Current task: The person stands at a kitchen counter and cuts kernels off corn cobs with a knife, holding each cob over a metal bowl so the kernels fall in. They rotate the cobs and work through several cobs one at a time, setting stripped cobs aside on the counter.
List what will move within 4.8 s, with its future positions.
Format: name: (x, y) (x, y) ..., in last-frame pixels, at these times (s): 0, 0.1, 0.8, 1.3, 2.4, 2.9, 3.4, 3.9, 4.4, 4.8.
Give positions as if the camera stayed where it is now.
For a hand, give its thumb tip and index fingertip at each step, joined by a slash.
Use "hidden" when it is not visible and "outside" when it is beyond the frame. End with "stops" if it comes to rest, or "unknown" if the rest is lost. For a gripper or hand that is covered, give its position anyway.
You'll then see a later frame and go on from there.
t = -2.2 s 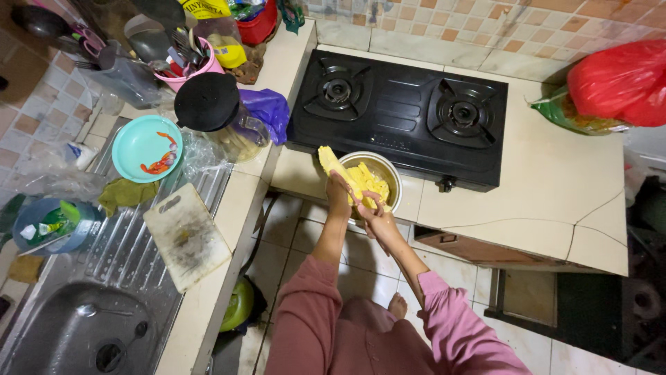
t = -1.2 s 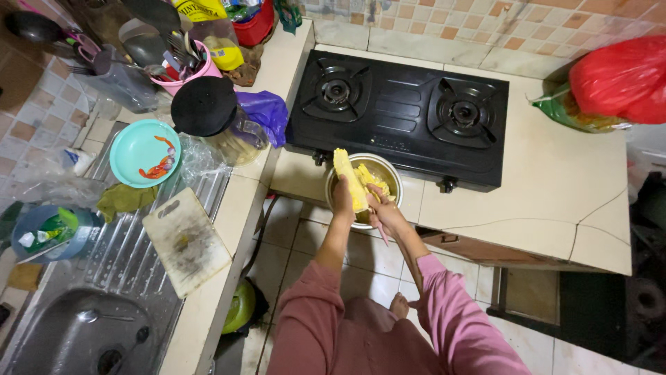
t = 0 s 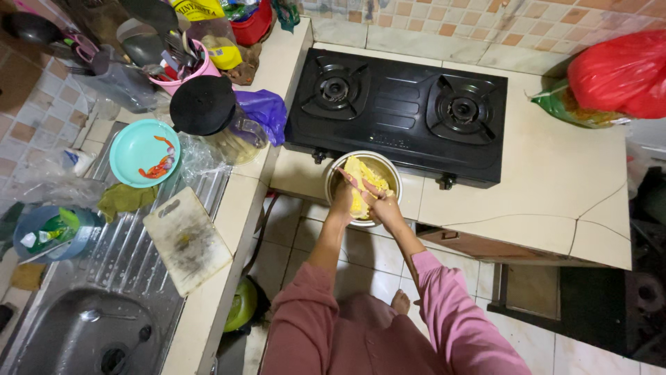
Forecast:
yellow corn cob: (355, 186) (354, 187) (351, 191) (335, 180) (348, 172) (353, 166) (351, 167) (350, 175) stops
pink kitchen knife: (362, 191) (361, 191) (357, 193) (376, 188) (353, 205) (350, 191) stops
left hand: (355, 174)/(363, 175) (353, 179)/(362, 176) (346, 183)/(354, 179) (326, 174)/(342, 176) (338, 162)/(346, 161) (348, 161)/(353, 157) (346, 157)/(354, 157) (353, 167)/(363, 175) (348, 169)/(355, 176) (346, 175)/(354, 178)
right hand: (364, 194)/(363, 184) (363, 194)/(361, 184) (359, 195)/(358, 184) (372, 176)/(368, 181) (352, 206)/(359, 192) (350, 190)/(359, 185) stops

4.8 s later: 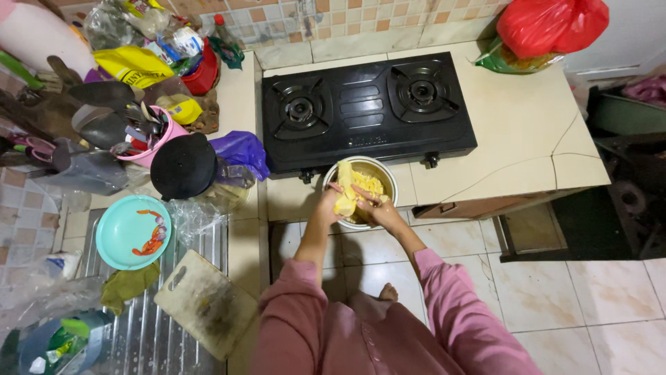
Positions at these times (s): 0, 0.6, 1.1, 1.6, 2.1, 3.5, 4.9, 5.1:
yellow corn cob: (344, 189) (344, 184) (339, 181) stops
pink kitchen knife: (357, 200) (370, 214) (365, 221) (358, 214) (361, 218) (370, 205) (355, 207) (353, 206)
left hand: (342, 187)/(349, 187) (333, 176)/(336, 170) (329, 176)/(332, 175) (330, 169)/(323, 173) (331, 174)/(329, 174) (324, 167)/(325, 164) (324, 163)/(333, 159) (324, 167)/(334, 165)
right hand: (358, 203)/(353, 188) (364, 198)/(355, 187) (361, 200)/(362, 190) (352, 202)/(361, 187) (351, 194)/(354, 184) (365, 189)/(365, 199) (351, 203)/(354, 188) (351, 202)/(356, 192)

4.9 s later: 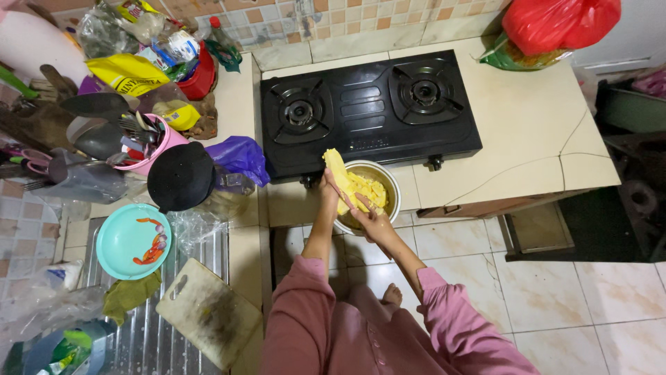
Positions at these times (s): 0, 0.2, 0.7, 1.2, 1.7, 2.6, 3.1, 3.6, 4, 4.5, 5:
yellow corn cob: (340, 180) (339, 184) (338, 187) (339, 184) (340, 185) (341, 194) (343, 199) (344, 201) (342, 204) stops
pink kitchen knife: (358, 216) (355, 214) (356, 214) (365, 214) (367, 218) (355, 218) (355, 215) (358, 210) (355, 209) (371, 218) (355, 218)
left hand: (325, 168)/(335, 164) (326, 172)/(336, 170) (322, 172)/(335, 169) (325, 171)/(336, 169) (327, 172)/(327, 166) (331, 178)/(341, 181) (332, 182)/(342, 184) (336, 186)/(347, 189) (337, 190)/(346, 195) (332, 193)/(345, 197) (337, 195)/(346, 195)
right hand: (353, 212)/(356, 196) (354, 210)/(358, 199) (354, 212)/(354, 196) (357, 209)/(353, 194) (368, 204)/(365, 208) (353, 218)/(353, 202) (352, 211)/(353, 198) (355, 212)/(351, 200) (355, 214)/(353, 200) (371, 203)/(371, 213) (354, 219)/(363, 198)

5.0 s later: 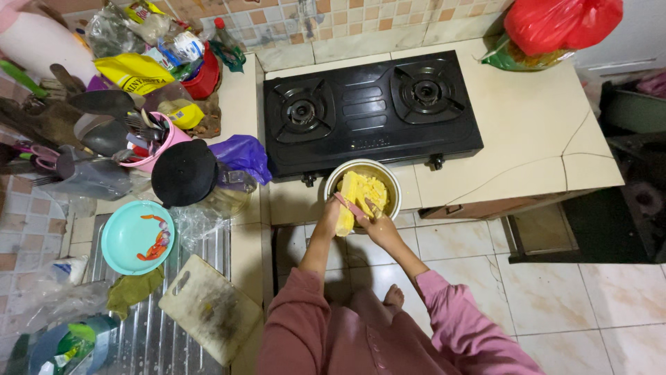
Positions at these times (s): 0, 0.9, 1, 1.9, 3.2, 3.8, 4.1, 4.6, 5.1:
pink kitchen knife: (359, 214) (366, 193) (364, 194) (356, 206) (357, 201) (355, 201) (355, 195) (365, 183) (349, 216)
right hand: (357, 215)/(366, 194) (362, 191)/(364, 184) (360, 190)/(362, 185) (355, 207)/(363, 196) (353, 198)/(369, 185) (354, 200)/(367, 187) (353, 191)/(365, 187) (362, 179)/(364, 184) (347, 217)/(361, 197)

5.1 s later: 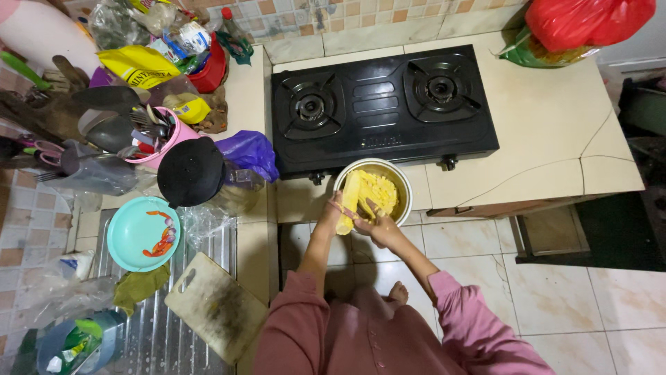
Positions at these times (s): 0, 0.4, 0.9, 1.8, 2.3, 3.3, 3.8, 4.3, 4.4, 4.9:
yellow corn cob: (349, 203) (353, 203) (360, 213) (352, 205) (354, 207) (354, 215) (357, 201) (359, 205) stops
pink kitchen knife: (356, 219) (359, 210) (369, 194) (359, 221) (361, 211) (373, 201) (367, 209) (361, 209) (361, 209) (358, 203)
left hand: (340, 188)/(352, 192) (346, 189)/(356, 190) (352, 199)/(364, 205) (344, 191)/(357, 196) (351, 196)/(358, 197) (347, 199)/(355, 197) (349, 192)/(359, 189) (351, 198)/(357, 194) stops
right hand: (355, 220)/(369, 199) (357, 208)/(366, 190) (366, 191)/(371, 188) (359, 223)/(370, 204) (358, 209)/(370, 191) (366, 196)/(381, 185) (365, 209)/(375, 194) (361, 210)/(369, 191) (360, 209)/(367, 191) (359, 203)/(358, 206)

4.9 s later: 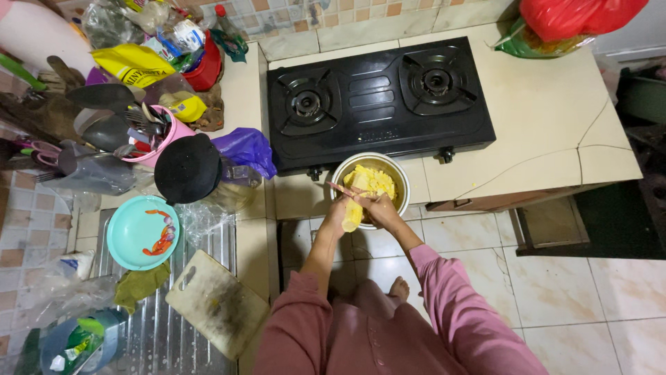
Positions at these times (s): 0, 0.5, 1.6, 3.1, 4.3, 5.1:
yellow corn cob: (355, 203) (352, 205) (332, 180) (324, 199) (354, 176) (361, 166)
pink kitchen knife: (355, 197) (385, 207) (372, 201) (364, 216) (376, 184) (364, 194)
left hand: (347, 193)/(356, 190) (341, 193)/(353, 192) (349, 180)/(338, 174) (336, 192)/(328, 190) (345, 163)/(360, 163) (352, 161)/(358, 157)
right hand: (356, 197)/(355, 200) (370, 183)/(367, 190) (373, 187)/(370, 179) (376, 194)/(369, 181) (377, 187)/(379, 178) (366, 201)/(371, 183)

